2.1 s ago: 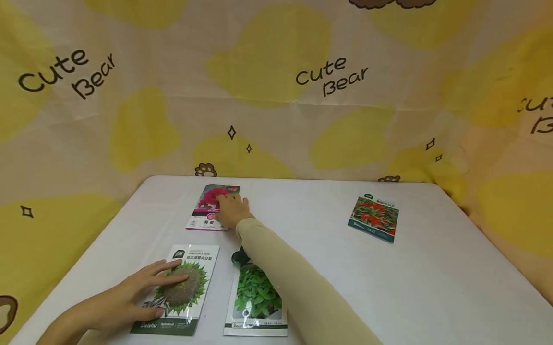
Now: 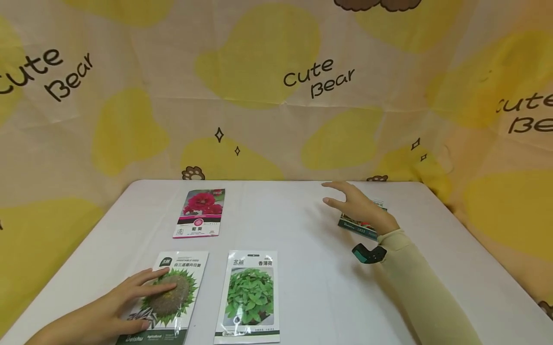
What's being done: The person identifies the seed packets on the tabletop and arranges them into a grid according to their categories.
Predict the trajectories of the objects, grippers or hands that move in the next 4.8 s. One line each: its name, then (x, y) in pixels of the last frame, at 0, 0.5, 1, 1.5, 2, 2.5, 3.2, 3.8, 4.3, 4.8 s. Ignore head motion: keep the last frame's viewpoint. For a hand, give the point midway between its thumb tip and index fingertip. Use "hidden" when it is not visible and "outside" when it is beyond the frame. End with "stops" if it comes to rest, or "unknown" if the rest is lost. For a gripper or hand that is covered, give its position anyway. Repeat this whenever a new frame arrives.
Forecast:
red chili pepper seed packet: (363, 218) (363, 218) (364, 214) (363, 215) (363, 216) (362, 215) (352, 216) (338, 212) (332, 210) (326, 209)
right hand: (320, 192) (344, 193) (353, 202) (357, 206) (357, 211) (357, 212) (346, 211) (332, 208) (326, 207) (320, 206)

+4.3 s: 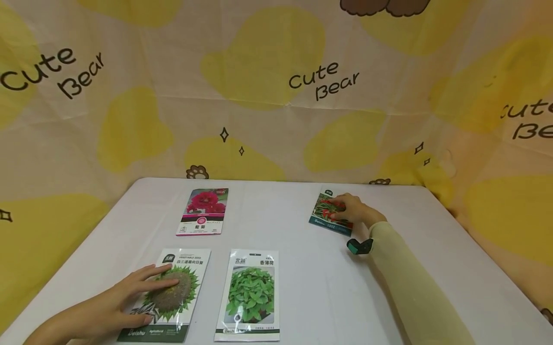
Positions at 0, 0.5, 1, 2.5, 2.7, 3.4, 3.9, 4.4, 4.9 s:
red chili pepper seed packet: (334, 212) (328, 211) (322, 210) (302, 209) (298, 209) (290, 210) (282, 211) (277, 212) (274, 212)
right hand: (328, 208) (322, 207) (317, 207) (296, 206) (293, 207) (285, 208) (276, 209) (270, 210) (268, 211)

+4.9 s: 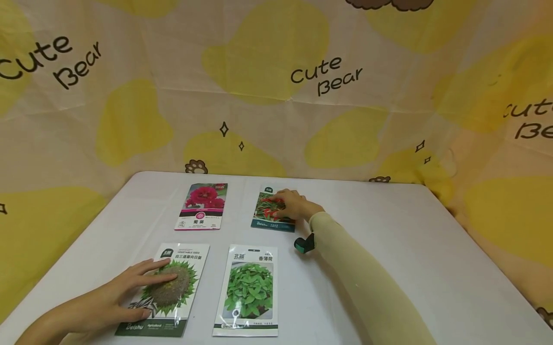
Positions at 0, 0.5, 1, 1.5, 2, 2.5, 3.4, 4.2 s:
red chili pepper seed packet: (274, 209) (270, 208) (264, 209) (260, 209) (259, 208) (257, 208) hidden (257, 208)
right hand: (268, 207) (263, 208) (258, 208) (254, 208) stops

